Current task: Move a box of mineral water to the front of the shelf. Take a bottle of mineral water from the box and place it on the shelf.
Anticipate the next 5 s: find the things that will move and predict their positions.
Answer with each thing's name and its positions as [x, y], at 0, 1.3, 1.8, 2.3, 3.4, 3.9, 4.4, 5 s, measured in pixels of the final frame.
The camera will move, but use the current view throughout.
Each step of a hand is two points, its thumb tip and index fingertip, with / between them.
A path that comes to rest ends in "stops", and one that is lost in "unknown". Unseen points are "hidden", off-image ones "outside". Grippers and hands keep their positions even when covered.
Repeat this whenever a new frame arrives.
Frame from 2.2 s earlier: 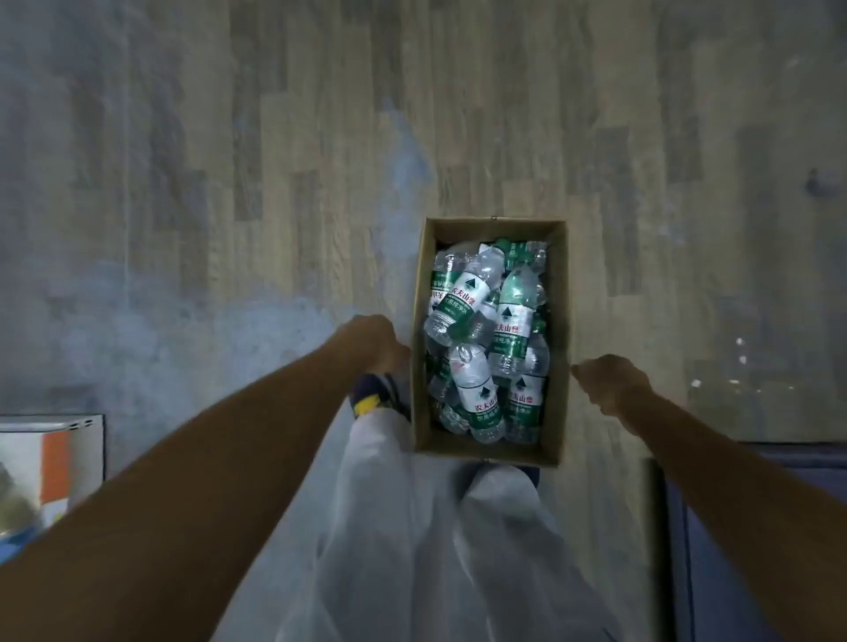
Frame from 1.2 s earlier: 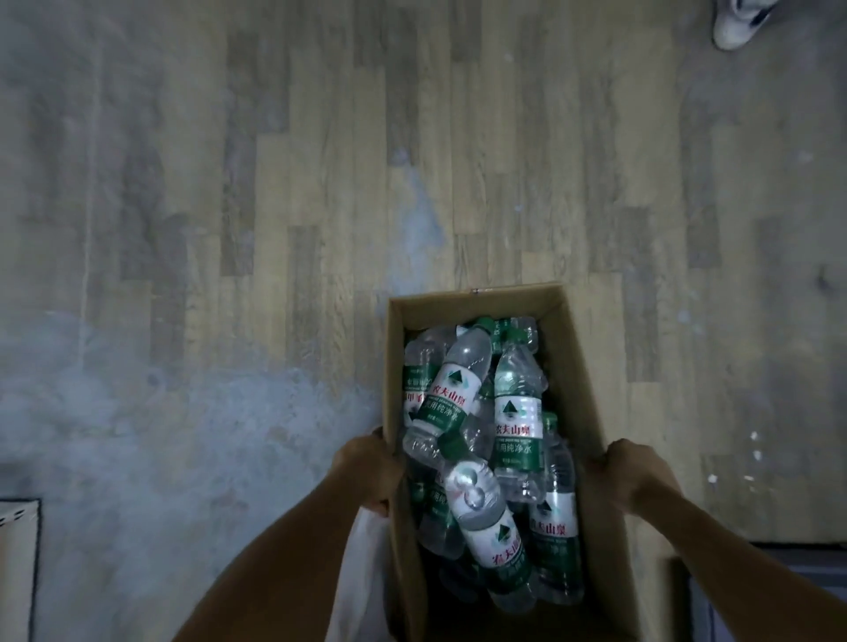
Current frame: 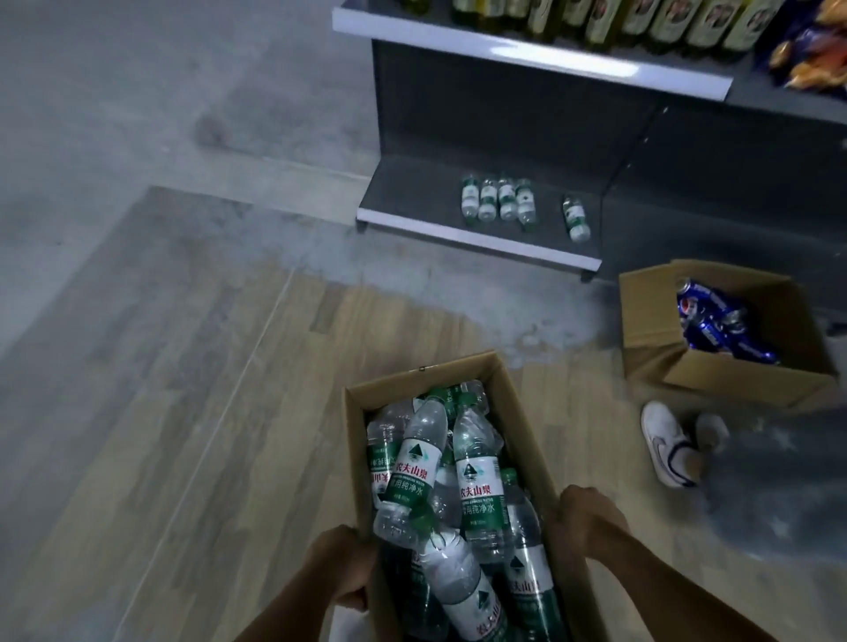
cardboard box of water bottles: [463, 516] hidden [451, 272] [451, 272] hidden hidden hidden hidden
green-capped water bottle: [479, 483] [479, 483] [479, 483] hidden hidden hidden hidden outside

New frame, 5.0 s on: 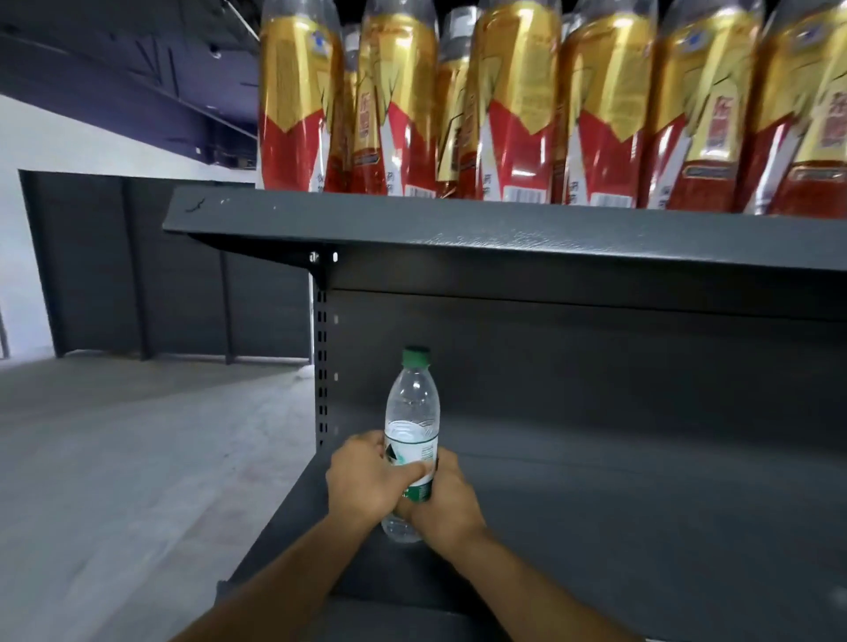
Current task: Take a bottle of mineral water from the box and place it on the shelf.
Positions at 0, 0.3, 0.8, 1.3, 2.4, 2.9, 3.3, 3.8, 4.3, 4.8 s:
green-capped water bottle: [412, 446] [391, 430] [388, 420] [373, 406] [378, 396] stops
left hand: [431, 462]/[405, 447] [412, 448]/[383, 436] [380, 460]/[350, 425] [340, 484]/[325, 457] [348, 485]/[345, 464] [344, 485]/[341, 465] [344, 487]/[342, 471] [335, 484]/[336, 469] [507, 546]/[513, 532] outside
right hand: [389, 499]/[416, 454] [367, 495]/[398, 452] [375, 478]/[395, 442] [365, 462]/[385, 428] [364, 449]/[391, 425] [367, 448]/[414, 421] [367, 452]/[397, 426] [417, 479]/[435, 455] [555, 559]/[553, 552] outside

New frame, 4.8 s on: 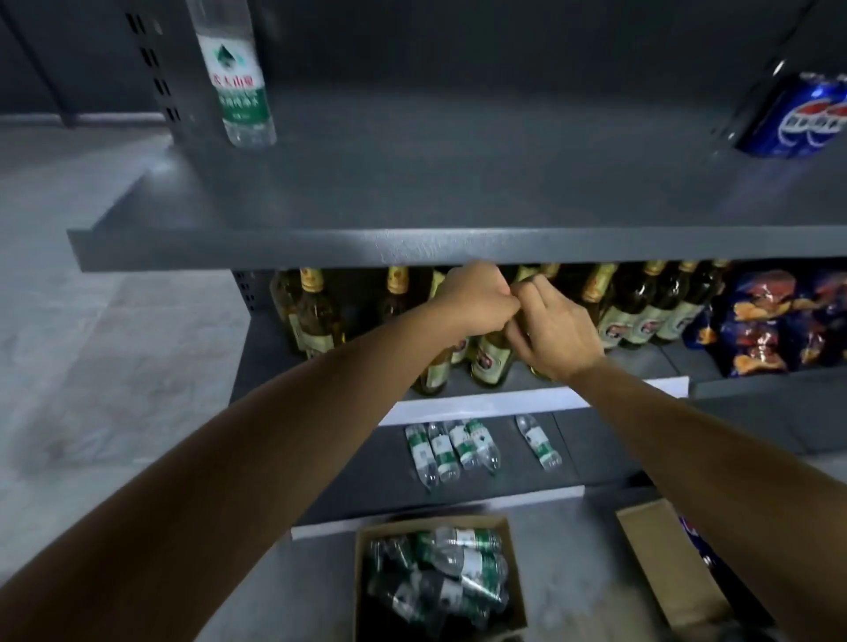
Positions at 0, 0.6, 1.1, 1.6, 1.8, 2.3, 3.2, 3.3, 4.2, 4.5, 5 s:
green-capped water bottle: [401, 600] [401, 600] [401, 600] [406, 605] [407, 602] [409, 563] [475, 375] [491, 318] outside [310, 16] [301, 73]
left hand: [509, 305]/[505, 315] [454, 491]/[452, 501] [423, 592]/[414, 593] [431, 588]/[414, 607] [428, 591]/[414, 605] [428, 556]/[406, 569] [428, 395]/[458, 382] [443, 350]/[480, 327] [370, 56]/[297, 29] [348, 65]/[274, 31] [269, 181]/[248, 151]
right hand: [508, 316]/[517, 307] [503, 502]/[505, 499] [492, 584]/[495, 591] [474, 577]/[474, 578] [477, 574]/[476, 576] [465, 544]/[467, 553] unknown

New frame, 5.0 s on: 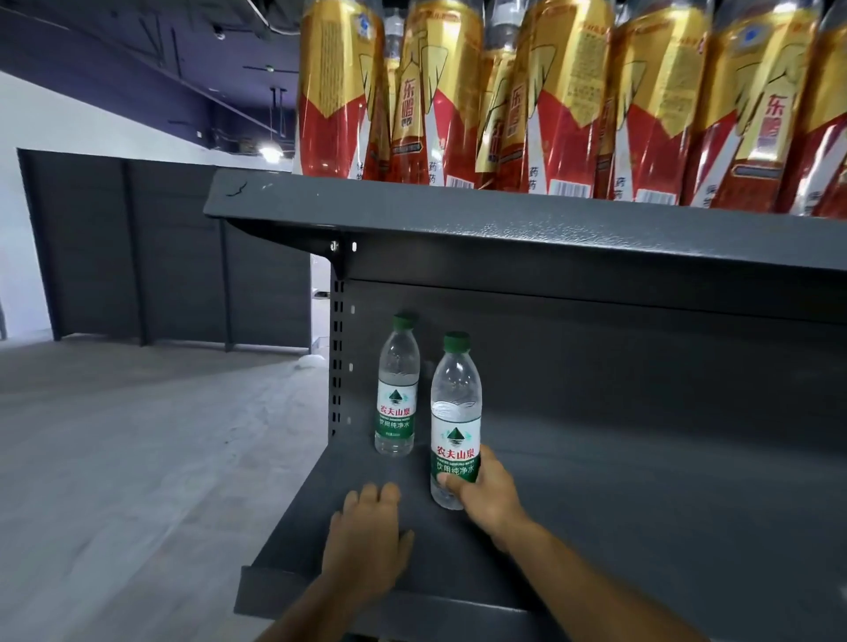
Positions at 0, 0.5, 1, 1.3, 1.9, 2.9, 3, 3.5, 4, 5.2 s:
green-capped water bottle: [455, 422] [445, 401] [440, 391] stops
left hand: [414, 519]/[400, 483] [410, 516]/[404, 502] [407, 512]/[402, 504] [406, 512]/[398, 507] [404, 512]/[398, 508] [401, 513]/[393, 522] [399, 515]/[391, 522] [406, 509]/[390, 499] outside outside
right hand: [439, 478]/[454, 451] [431, 451]/[451, 432] [426, 441]/[447, 415] [424, 440]/[450, 426] [425, 438]/[446, 422] [425, 461]/[461, 441] [434, 476]/[464, 448] [532, 546]/[527, 535] outside outside

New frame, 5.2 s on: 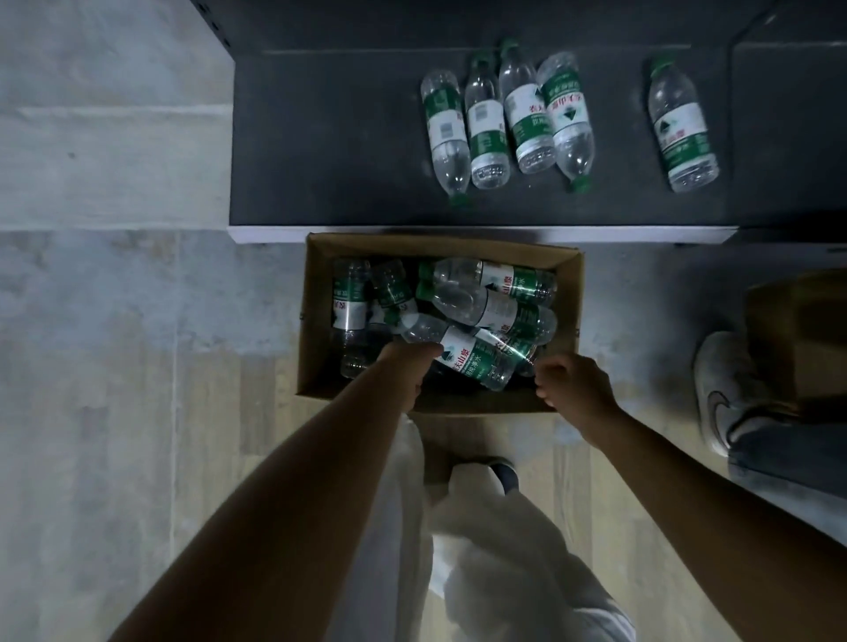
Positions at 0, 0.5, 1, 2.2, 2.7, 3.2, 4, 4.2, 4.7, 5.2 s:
green-capped water bottle: [458, 351] [455, 348] [454, 348] [438, 321] hidden hidden hidden hidden hidden hidden
left hand: [444, 350]/[430, 357] [459, 365]/[436, 350] [467, 339]/[447, 356] [461, 303]/[420, 312] unknown
right hand: [541, 371]/[529, 382] [511, 353]/[507, 355] [510, 349]/[506, 349] [560, 354]/[554, 370] unknown

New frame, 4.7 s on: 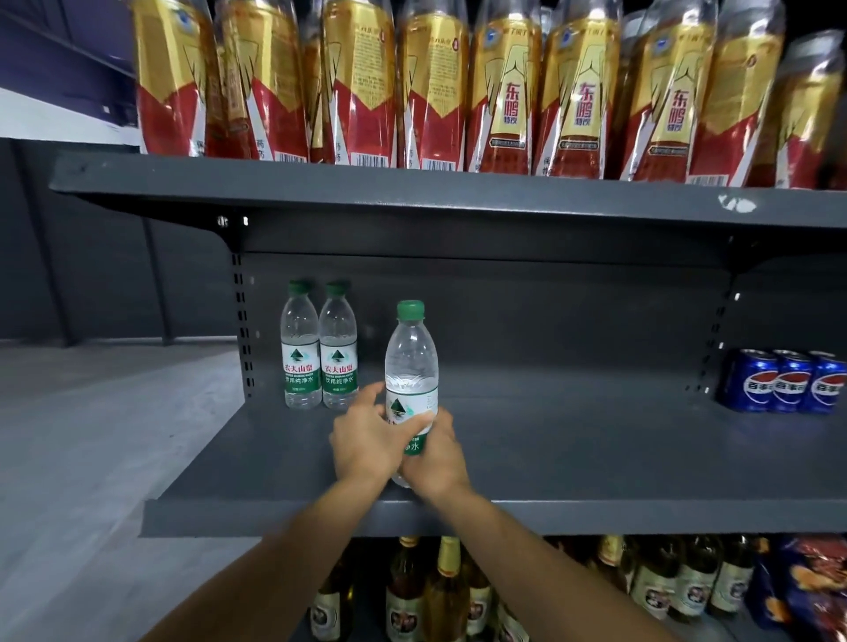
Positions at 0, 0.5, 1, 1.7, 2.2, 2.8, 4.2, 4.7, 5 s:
green-capped water bottle: [412, 394] [389, 386] [382, 378] [375, 355] [375, 349] stops
left hand: [430, 410]/[385, 380] [401, 414]/[371, 382] [365, 421]/[350, 412] [360, 442]/[339, 428] [362, 448]/[337, 431] [361, 449]/[340, 438] [345, 444]/[328, 428] [336, 451]/[328, 427] [367, 461]/[357, 431]
right hand: [382, 446]/[417, 407] [377, 437]/[396, 402] [376, 429]/[386, 394] [369, 398]/[387, 376] [369, 389]/[387, 371] [370, 383]/[387, 369] [388, 424]/[417, 403] [424, 475]/[428, 448] [434, 496]/[430, 478]

